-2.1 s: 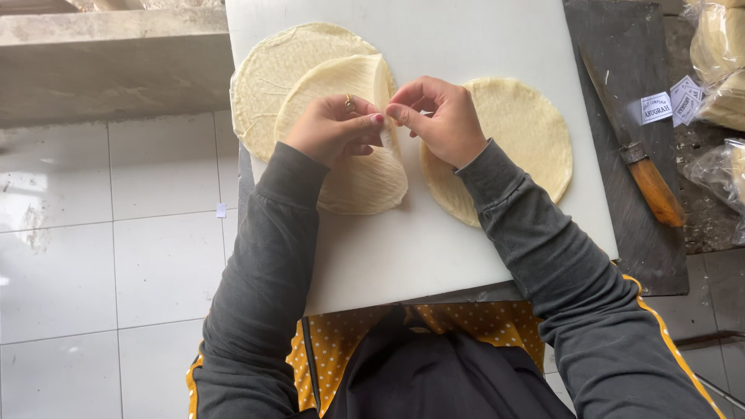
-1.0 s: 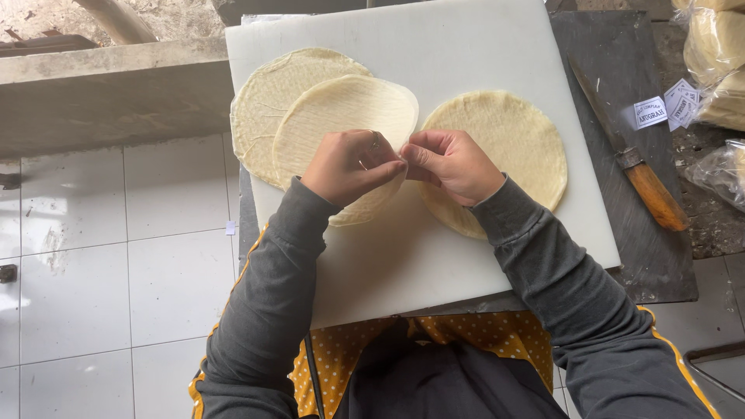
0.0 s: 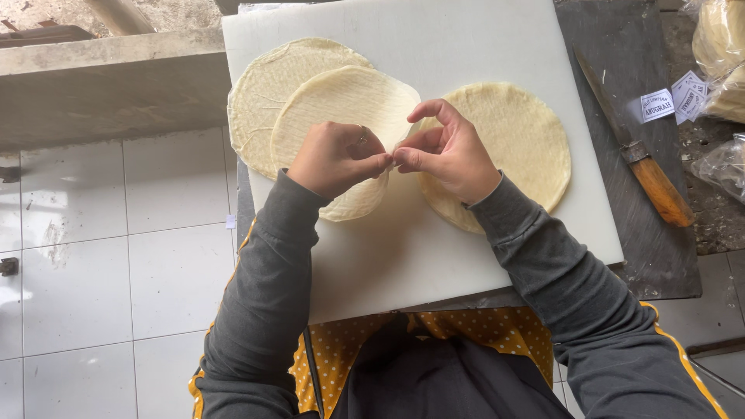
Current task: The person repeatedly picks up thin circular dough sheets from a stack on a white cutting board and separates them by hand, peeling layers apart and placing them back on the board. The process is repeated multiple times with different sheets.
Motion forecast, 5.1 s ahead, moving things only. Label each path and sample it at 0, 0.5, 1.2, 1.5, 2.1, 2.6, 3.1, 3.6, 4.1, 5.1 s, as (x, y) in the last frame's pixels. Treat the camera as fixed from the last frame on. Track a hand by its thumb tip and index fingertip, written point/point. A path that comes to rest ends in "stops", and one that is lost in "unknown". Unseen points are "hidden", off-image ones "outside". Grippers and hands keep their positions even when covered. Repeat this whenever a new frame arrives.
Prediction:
thin round dough sheet: (343, 136) (343, 137) (343, 139) (344, 138) (344, 135) (357, 127) (361, 121) (375, 117) stops
left hand: (390, 159)/(381, 157) (382, 164)/(381, 162) (386, 167)/(380, 163) (385, 167)/(381, 167) (381, 149)/(381, 149) (397, 182)/(384, 162) (387, 162)/(380, 159) (397, 196)/(383, 170) (382, 136)/(389, 134) (391, 150)/(382, 135)
right hand: (403, 153)/(410, 121) (398, 161)/(408, 126) (398, 162)/(407, 127) (397, 163)/(406, 128) (392, 169)/(405, 130) (418, 130)/(429, 96) (431, 119)/(438, 93) (420, 125)/(441, 107) (420, 132)/(415, 127) (400, 152)/(405, 142)

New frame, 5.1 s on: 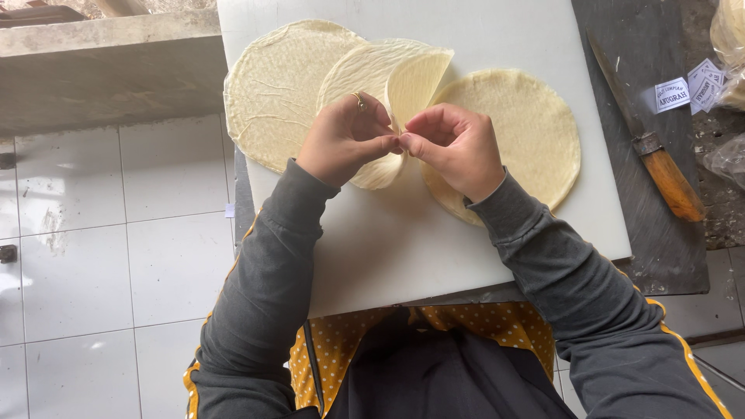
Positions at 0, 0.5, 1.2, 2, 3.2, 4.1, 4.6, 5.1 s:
thin round dough sheet: hidden hidden (423, 88) (422, 126) (423, 141) (432, 156) (432, 137) (413, 154)
thin round dough sheet: (380, 107) (394, 103) (380, 105) (379, 114) (383, 130) (389, 135) (385, 137) (384, 153)
left hand: (396, 138)/(386, 121) (367, 115)/(379, 112) (383, 123)/(381, 117) (394, 119)/(387, 111) (382, 111)/(365, 82) (413, 120)/(396, 100) (381, 97)/(375, 93) (411, 124)/(400, 107)
right hand: (405, 139)/(411, 129) (425, 125)/(415, 119) (414, 134)/(404, 115) (415, 126)/(427, 124) (419, 115)/(427, 99) (430, 115)/(432, 101) (444, 87)/(443, 94) (419, 112)/(421, 114)

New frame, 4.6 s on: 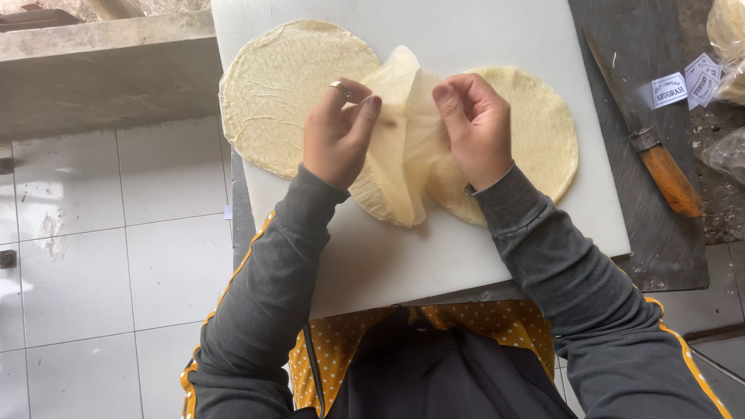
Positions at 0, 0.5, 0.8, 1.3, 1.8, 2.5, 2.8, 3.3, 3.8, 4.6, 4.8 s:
thin round dough sheet: (428, 140) (410, 156) (425, 146) (412, 171) (412, 172) (418, 147) (416, 156) (420, 157) (408, 159) (408, 167) (419, 135)
thin round dough sheet: (382, 140) (382, 156) (384, 151) (379, 175) (380, 175) (383, 148) (385, 155) (382, 152) (374, 153) (375, 169) (367, 126)
left hand: (377, 101)/(371, 98) (407, 127)/(396, 110) (390, 110)/(378, 101) (405, 124)/(395, 115) (394, 120)/(387, 101) (379, 108)/(370, 98) (401, 132)/(387, 127) (376, 106)/(370, 90) (397, 128)/(371, 113) (404, 132)/(388, 122) (351, 86)/(339, 83)
right hand: (439, 90)/(438, 97) (415, 115)/(417, 117) (432, 99)/(426, 105) (407, 118)/(410, 120) (409, 113)/(410, 109) (431, 94)/(426, 104) (410, 113)/(410, 112) (436, 115)/(430, 111) (406, 121)/(411, 119) (408, 125)/(410, 120) (423, 110)/(425, 110)

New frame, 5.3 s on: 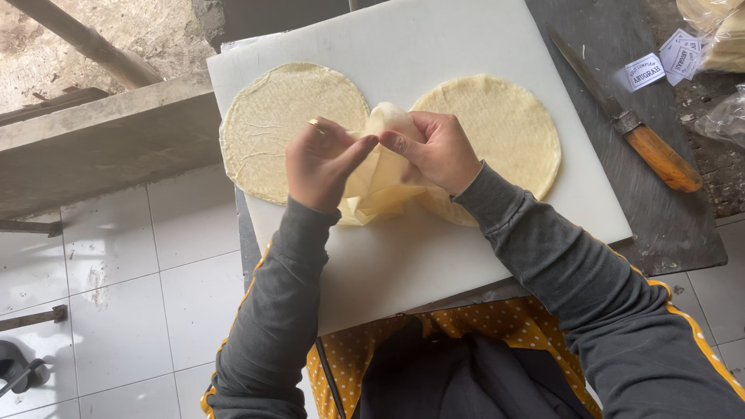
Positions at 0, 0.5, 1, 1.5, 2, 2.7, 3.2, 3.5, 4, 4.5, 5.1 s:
thin round dough sheet: (396, 169) (399, 136) (402, 147) (408, 173) (412, 163) (416, 141) (444, 114) (488, 147) (503, 280) (501, 119) (467, 145)
thin round dough sheet: (361, 175) (346, 140) (356, 148) (370, 173) (365, 166) (345, 148) (303, 136) (315, 154) (297, 162) stops
left hand: (370, 138)/(353, 136) (328, 117)/(323, 112) (349, 127)/(342, 124) (383, 154)/(378, 152) (361, 136)/(354, 131) (326, 116)/(324, 115) (236, 101)/(242, 108) (304, 120)/(280, 123) (478, 313)/(460, 278) (441, 156)/(435, 155) (444, 209)/(439, 207)
right hand: (388, 139)/(389, 145) (410, 113)/(409, 123) (397, 123)/(393, 124) (395, 136)/(389, 138) (402, 124)/(395, 119) (409, 108)/(412, 124) (487, 48)/(476, 67) (509, 95)/(487, 93) (537, 312)/(513, 268) (572, 116)/(579, 111) (548, 165)/(538, 157)

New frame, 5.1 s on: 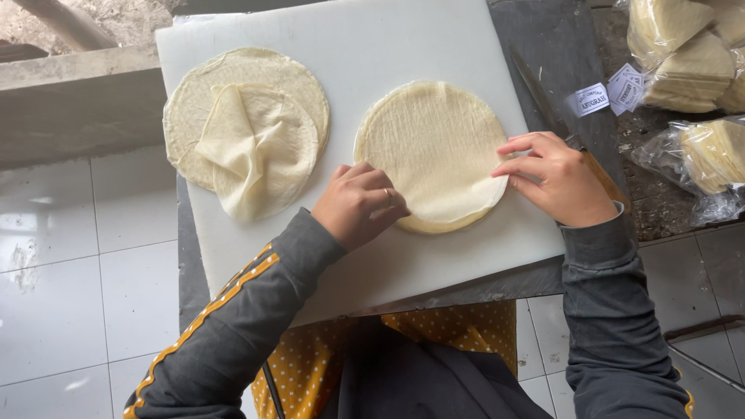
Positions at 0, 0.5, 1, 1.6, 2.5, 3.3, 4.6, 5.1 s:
thin round dough sheet: (256, 149) (256, 149) (253, 148) (264, 148) (489, 304) (447, 158) (430, 160) (430, 160)
left hand: (403, 214)/(398, 211) (396, 198)/(388, 172) (297, 125)/(270, 106) (255, 140)/(247, 133) (435, 320)/(433, 286) (376, 141)/(369, 132) (318, 138)/(308, 143) (297, 127)/(294, 136)
right hand: (505, 180)/(497, 171) (493, 192)/(488, 158) (432, 211)/(432, 146) (356, 215)/(363, 121) (564, 267)/(579, 247) (477, 90)/(478, 73) (435, 178)/(423, 120) (318, 123)/(312, 129)

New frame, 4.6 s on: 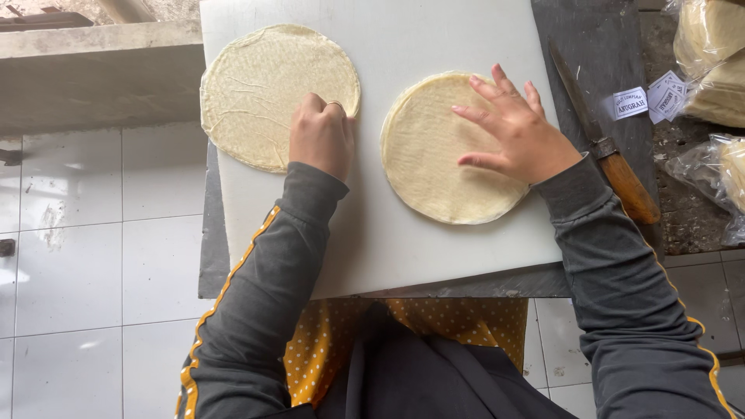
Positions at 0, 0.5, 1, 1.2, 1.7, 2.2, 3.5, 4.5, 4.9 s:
veined round dough sheet: (281, 99) (280, 94) (281, 95) (279, 95) (278, 95) (280, 106) (263, 118) (183, 239) (293, 239)
stack of round dough sheets: hidden hidden (292, 110) (290, 109) (290, 113) (295, 125) (352, 110) (296, 71) (250, 108)
left hand: (350, 118)/(340, 121) (331, 105)/(326, 114) (321, 105)/(312, 99) (316, 107)/(327, 98) (299, 99)/(318, 93) (299, 100)/(317, 85) (242, 92)/(236, 69) (157, 240)/(148, 197) (298, 226)/(288, 136)
right hand: (461, 168)/(455, 109) (354, 101)/(346, 107) (344, 117)/(353, 106) (345, 119)/(338, 99) (340, 121)/(330, 96) (337, 131)/(324, 99) (379, 80)/(376, 59) (334, 12)/outside (375, 141)/(351, 101)

